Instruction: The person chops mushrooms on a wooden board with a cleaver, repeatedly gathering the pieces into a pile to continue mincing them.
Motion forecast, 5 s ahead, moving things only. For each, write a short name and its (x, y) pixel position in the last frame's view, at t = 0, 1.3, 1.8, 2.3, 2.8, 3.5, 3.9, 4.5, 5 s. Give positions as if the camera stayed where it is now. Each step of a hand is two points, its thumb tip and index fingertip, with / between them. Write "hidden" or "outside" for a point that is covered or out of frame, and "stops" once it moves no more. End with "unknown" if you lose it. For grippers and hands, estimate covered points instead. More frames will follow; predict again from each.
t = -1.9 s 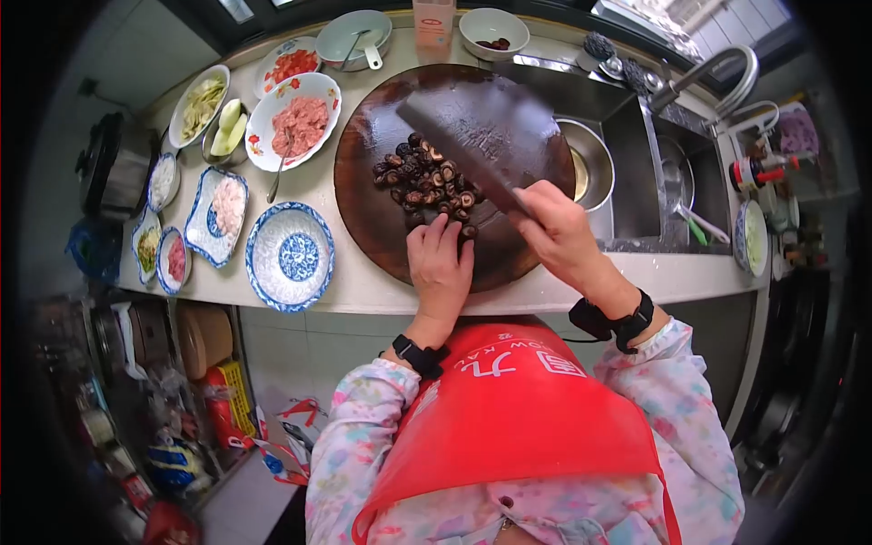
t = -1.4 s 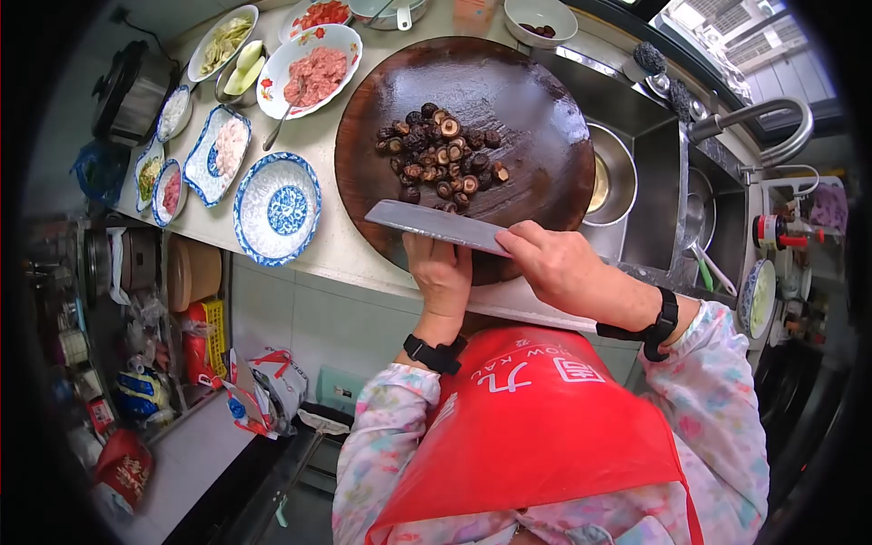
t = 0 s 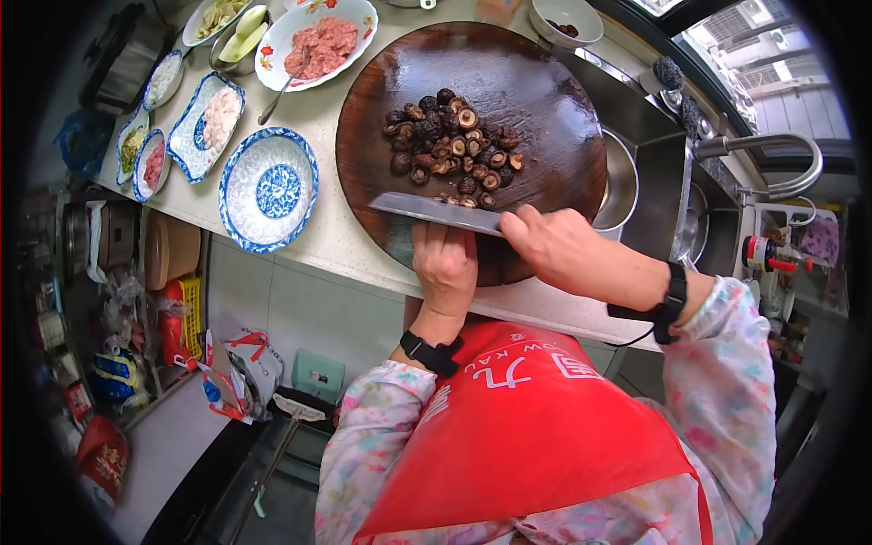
steel cleaver: (439, 214) (455, 222) (449, 218) (439, 212) (494, 143) (466, 163) (410, 201) stops
dark shiitake mushroom: (401, 163) (401, 163) (401, 163) (401, 163) (418, 176) (418, 202) hidden hidden hidden
left hand: (464, 226)/(466, 212) (462, 234)/(465, 220) (459, 232)/(461, 224) (455, 232)/(458, 227) (414, 174)/(407, 158) (423, 201)/(417, 188) (425, 218)/(425, 201) (420, 216)/(426, 201) (420, 212)/(426, 200)
right hand: (529, 247)/(521, 230) (547, 258)/(538, 242) (541, 256)/(530, 237) (528, 255)/(516, 232) (531, 212)/(543, 194) (509, 235)/(520, 214) (491, 265)/(485, 243) (477, 263)/(474, 239) (479, 263)/(473, 237)

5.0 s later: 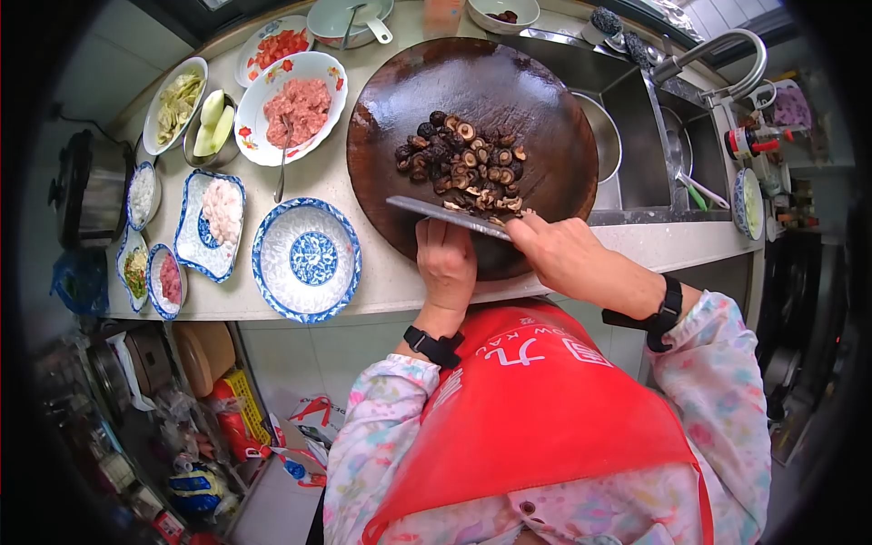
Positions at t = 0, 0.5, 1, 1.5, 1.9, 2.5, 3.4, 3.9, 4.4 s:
steel cleaver: (450, 218) (447, 213) (440, 202) (488, 158) (465, 174) (436, 194) (436, 200) (429, 200) (415, 202)
dark shiitake mushroom: hidden hidden hidden (416, 155) (431, 201) hidden hidden hidden hidden
left hand: (459, 227)/(462, 215) (458, 227)/(461, 220) (457, 224)/(459, 222) (417, 177)/(420, 159) (425, 210)/(428, 196) (440, 217)/(439, 206) (437, 222)/(435, 210) stops
right hand: (529, 251)/(519, 231) (532, 250)/(519, 230) (514, 236)/(504, 219) (524, 221)/(529, 201) (509, 232)/(517, 217) (494, 235)/(498, 222) (494, 239)/(493, 224) (501, 238)/(496, 224) (488, 238)/(484, 222)

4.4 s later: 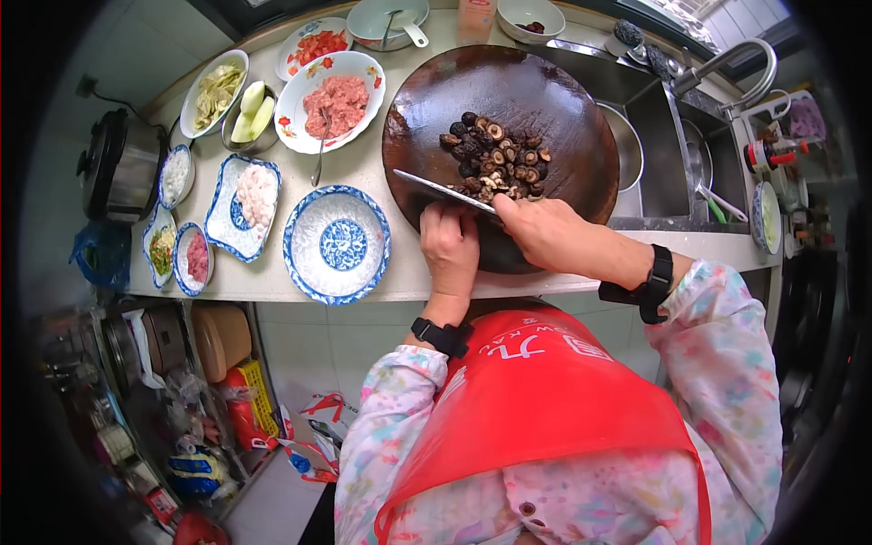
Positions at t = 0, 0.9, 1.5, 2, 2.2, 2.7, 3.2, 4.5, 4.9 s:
steel cleaver: (446, 192) (510, 142) (457, 199) (444, 185) (452, 207) (453, 207) (454, 208) (458, 209) (443, 199)
left hand: (464, 214)/(463, 208) (467, 174)/(470, 155) (460, 218)/(460, 212) (456, 214)/(461, 208) (456, 214)/(459, 210) (453, 217)/(458, 212) (454, 216)/(458, 207) (454, 215)/(455, 213) (452, 214)/(453, 216)
right hand: (513, 230)/(510, 214) (538, 208)/(550, 195) (517, 254)/(514, 235) (508, 232)/(504, 215) (524, 249)/(520, 232) (525, 249)/(518, 230) (527, 251)/(520, 233) (527, 256)/(518, 235) (508, 242)/(513, 228)

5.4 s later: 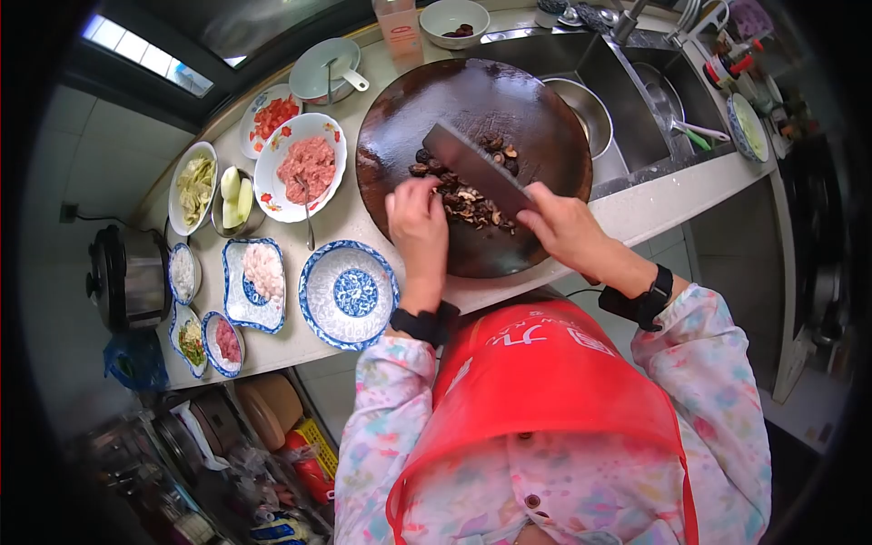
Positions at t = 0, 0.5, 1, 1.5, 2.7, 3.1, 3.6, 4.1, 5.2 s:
steel cleaver: (476, 168) (485, 175) (480, 171) (457, 196) (439, 228) (436, 213) (439, 212) (433, 210) (451, 222)
dark shiitake mushroom: (418, 170) (426, 157) (415, 176) (442, 217) hidden hidden hidden hidden hidden
left hand: (436, 198)/(434, 182) (427, 184)/(435, 167) (418, 181)/(416, 163) (451, 237)/(450, 222) (444, 228)/(443, 223) (446, 226)/(446, 226) (447, 228)/(447, 224) (446, 232)/(446, 224) (442, 234)/(443, 233)
right hand: (522, 217)/(527, 200) (523, 220)/(531, 204) (520, 218)/(529, 203) (503, 237)/(511, 222) (510, 246)/(501, 233) (506, 232)/(498, 219) (512, 233)/(504, 220) (504, 234)/(492, 219) (525, 244)/(515, 227)

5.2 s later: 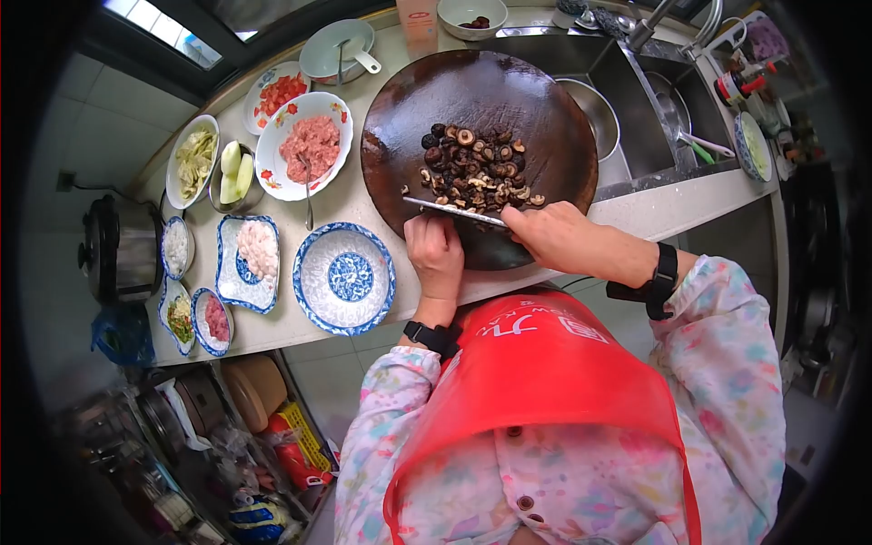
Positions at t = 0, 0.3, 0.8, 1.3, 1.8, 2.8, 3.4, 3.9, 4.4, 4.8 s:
steel cleaver: (455, 211) (466, 202) (499, 171) (504, 171) (458, 237) (447, 205) (453, 202) (450, 199) (436, 215) (440, 217)
dark shiitake mushroom: hidden (434, 155) (439, 148) (432, 187) hidden hidden hidden hidden hidden hidden
left hand: (444, 223)/(446, 222) (451, 214)/(452, 213) (438, 155)/(436, 143) (436, 186)/(432, 170) (463, 241)/(460, 232) (461, 234)/(461, 229) (458, 233)/(460, 232) stops
right hand: (528, 239)/(519, 222) (519, 240)/(524, 227) (532, 222)/(540, 206) (534, 220)/(544, 206) (534, 254)/(522, 242) (509, 234)/(502, 221) (522, 234)/(515, 220) (507, 234)/(510, 218) (495, 244)/(498, 226) (503, 244)/(504, 225)

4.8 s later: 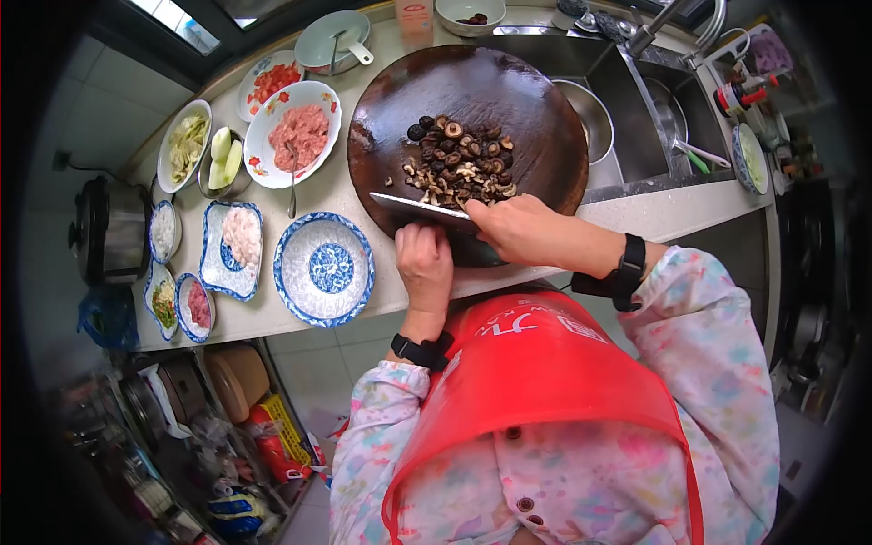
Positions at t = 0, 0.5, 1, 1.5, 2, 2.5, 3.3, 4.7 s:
steel cleaver: (421, 210) (523, 137) (505, 151) (434, 227) (432, 227) (429, 222) (418, 199) (539, 135)
dark shiitake mushroom: hidden (442, 183) (423, 213) hidden hidden hidden hidden hidden
left hand: (438, 231)/(438, 231) (446, 182)/(443, 171) (432, 208)/(427, 203) (444, 231)/(444, 221) (441, 233)/(442, 226) (442, 230)/(441, 228) (437, 221)/(437, 214) (424, 170)/(421, 157)
right hand: (485, 240)/(486, 221) (548, 190)/(558, 177) (542, 205)/(549, 189) (515, 249)/(501, 237) (505, 243)/(499, 231) (494, 241)/(495, 229) (482, 234)/(487, 220) (555, 192)/(566, 180)

